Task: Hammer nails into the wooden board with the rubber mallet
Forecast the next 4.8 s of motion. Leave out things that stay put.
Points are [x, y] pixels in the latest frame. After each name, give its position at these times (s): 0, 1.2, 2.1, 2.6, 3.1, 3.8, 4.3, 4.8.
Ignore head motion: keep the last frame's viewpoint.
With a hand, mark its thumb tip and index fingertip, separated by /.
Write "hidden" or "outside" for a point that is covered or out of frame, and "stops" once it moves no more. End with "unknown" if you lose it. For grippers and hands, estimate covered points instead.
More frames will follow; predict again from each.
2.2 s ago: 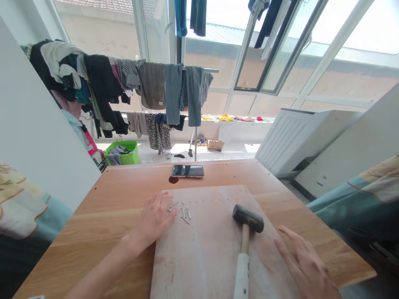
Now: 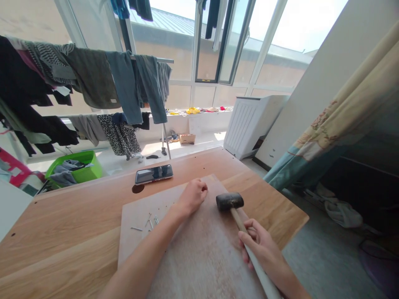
rubber mallet: [241, 226] [237, 218] [231, 206] [236, 214] [238, 219] [239, 218] [239, 218] [222, 209]
metal nail: hidden hidden hidden hidden [161, 227] [199, 190] stops
left hand: [205, 190]/[209, 193] [208, 191]/[212, 186] [206, 191]/[212, 187] [178, 203]/[188, 203] [151, 223]/[157, 231] [198, 191]/[202, 191] [197, 192]/[200, 192] [197, 193]/[200, 188]
right hand: [236, 229]/[243, 233] [229, 219]/[228, 205] [224, 206]/[222, 192] [231, 217]/[229, 202] [234, 220]/[231, 207] [234, 220]/[231, 208] [234, 219]/[231, 207] [216, 209]/[213, 195]

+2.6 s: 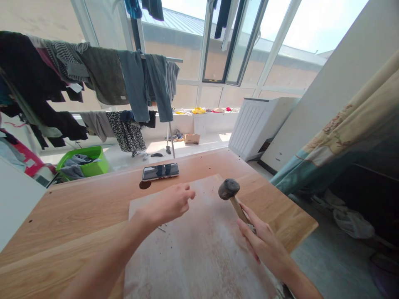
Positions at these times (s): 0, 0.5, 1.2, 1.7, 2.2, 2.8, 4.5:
rubber mallet: [242, 216] [243, 221] [245, 221] [245, 221] [228, 210] [232, 215] [237, 223]
metal nail: hidden [168, 224] [206, 190] stops
left hand: [184, 201]/[194, 202] [157, 220]/[163, 227] [204, 191]/[208, 191] [203, 192]/[206, 192] [203, 193]/[206, 189] [186, 199]/[194, 191] [195, 193]/[202, 194]
right hand: [238, 219]/[235, 204] [241, 222]/[237, 209] [241, 222]/[237, 209] [240, 221]/[237, 208] [222, 209]/[220, 195] [227, 217]/[226, 202] [235, 225]/[230, 214]

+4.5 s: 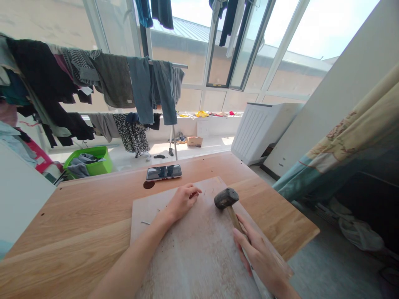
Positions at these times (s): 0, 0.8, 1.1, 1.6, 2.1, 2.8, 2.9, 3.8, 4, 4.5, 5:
rubber mallet: [237, 225] [218, 216] [221, 221] [226, 229] [226, 228] [226, 229] [226, 228] [217, 226] [220, 233] stops
metal nail: hidden hidden hidden [171, 218] [186, 198] stops
metal nail: hidden hidden hidden hidden hidden hidden hidden hidden [159, 220] [171, 204] [181, 199]
left hand: [197, 194]/[203, 196] [194, 198]/[201, 187] [194, 199]/[197, 193] [162, 221]/[163, 222] [182, 201]/[184, 206] [189, 197]/[193, 197] [189, 198]/[192, 194] [179, 203]/[182, 199] [154, 221]/[162, 216] [167, 210]/[169, 211] [178, 201]/[180, 206]
right hand: [235, 227]/[230, 217] [212, 216]/[210, 202] [217, 223]/[215, 209] [224, 233]/[220, 222] [224, 232]/[220, 220] [225, 234]/[222, 221] [224, 232]/[221, 219] [213, 231]/[211, 214] [219, 240]/[216, 224] stops

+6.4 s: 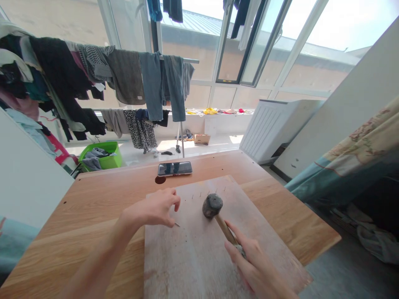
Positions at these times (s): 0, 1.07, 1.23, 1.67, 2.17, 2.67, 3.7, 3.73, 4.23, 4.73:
rubber mallet: [227, 233] [228, 234] [228, 234] [229, 233] [210, 222] [209, 224] [219, 237] [219, 236] [219, 236] [210, 227]
metal nail: [176, 223] [183, 198] [184, 199] [187, 196] [186, 198] stops
left hand: [172, 222]/[175, 214] [178, 202]/[181, 204] [179, 202]/[182, 206] [185, 199]/[190, 196] [185, 201]/[188, 195] [171, 207]/[170, 204] [167, 207]/[178, 205] [167, 207]/[179, 205] [176, 203]/[181, 202] [178, 202]/[179, 199]
right hand: [228, 242]/[225, 224] [228, 240]/[225, 226] [228, 240]/[225, 226] [229, 239]/[225, 226] [208, 226]/[205, 208] [208, 230]/[206, 211] [220, 248]/[215, 228] [220, 248]/[216, 228] [221, 245]/[214, 226] [208, 231]/[204, 214]

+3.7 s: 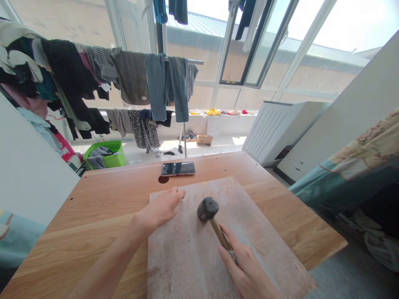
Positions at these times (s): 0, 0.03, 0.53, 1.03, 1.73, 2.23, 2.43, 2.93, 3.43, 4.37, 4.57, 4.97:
rubber mallet: [221, 237] [221, 237] [221, 236] [213, 227] [205, 227] [213, 236] [213, 236] [213, 235] [212, 234] [196, 228] [231, 236] [232, 242]
left hand: [170, 206]/[181, 204] [170, 205]/[181, 204] [179, 202]/[183, 202] [181, 201]/[182, 198] [175, 207]/[179, 198] [165, 209]/[166, 210] [167, 205]/[168, 208] [169, 205]/[170, 211] [173, 204]/[176, 201] [173, 206]/[177, 196] [174, 206]/[176, 194] [161, 233]/[166, 219]
right hand: [222, 248]/[218, 228] [222, 248]/[218, 228] [223, 245]/[217, 226] [211, 231]/[207, 214] [202, 234]/[200, 214] [214, 247]/[211, 226] [213, 245]/[210, 226] [214, 246]/[209, 226] [211, 242]/[208, 224] [193, 234]/[192, 215] [224, 242]/[219, 232] [236, 247]/[235, 238]

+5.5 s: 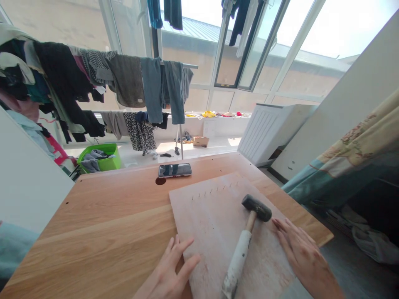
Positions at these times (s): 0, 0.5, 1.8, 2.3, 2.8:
wooden board: [232, 233] [257, 216] [199, 238] stops
metal nail: [237, 184] [237, 184] [237, 184] [210, 189] hidden
metal nail: [224, 188] [224, 188] [224, 188] [224, 188] [197, 195]
metal nail: [205, 194] [205, 194] [205, 194] [205, 194] [175, 202]
metal nail: [199, 196] [199, 196] [199, 196] [168, 205] hidden
metal nail: [192, 199] [192, 199] [160, 207] hidden hidden
left hand: [190, 291]/[200, 258] [243, 258]/[241, 224] [161, 210]/[162, 205] [169, 205]/[168, 203] [175, 202]/[175, 202]
right hand: [279, 238]/[273, 222] [313, 218]/[313, 213] [234, 201]/[230, 196] [205, 191]/[203, 186] [196, 195]/[194, 190]

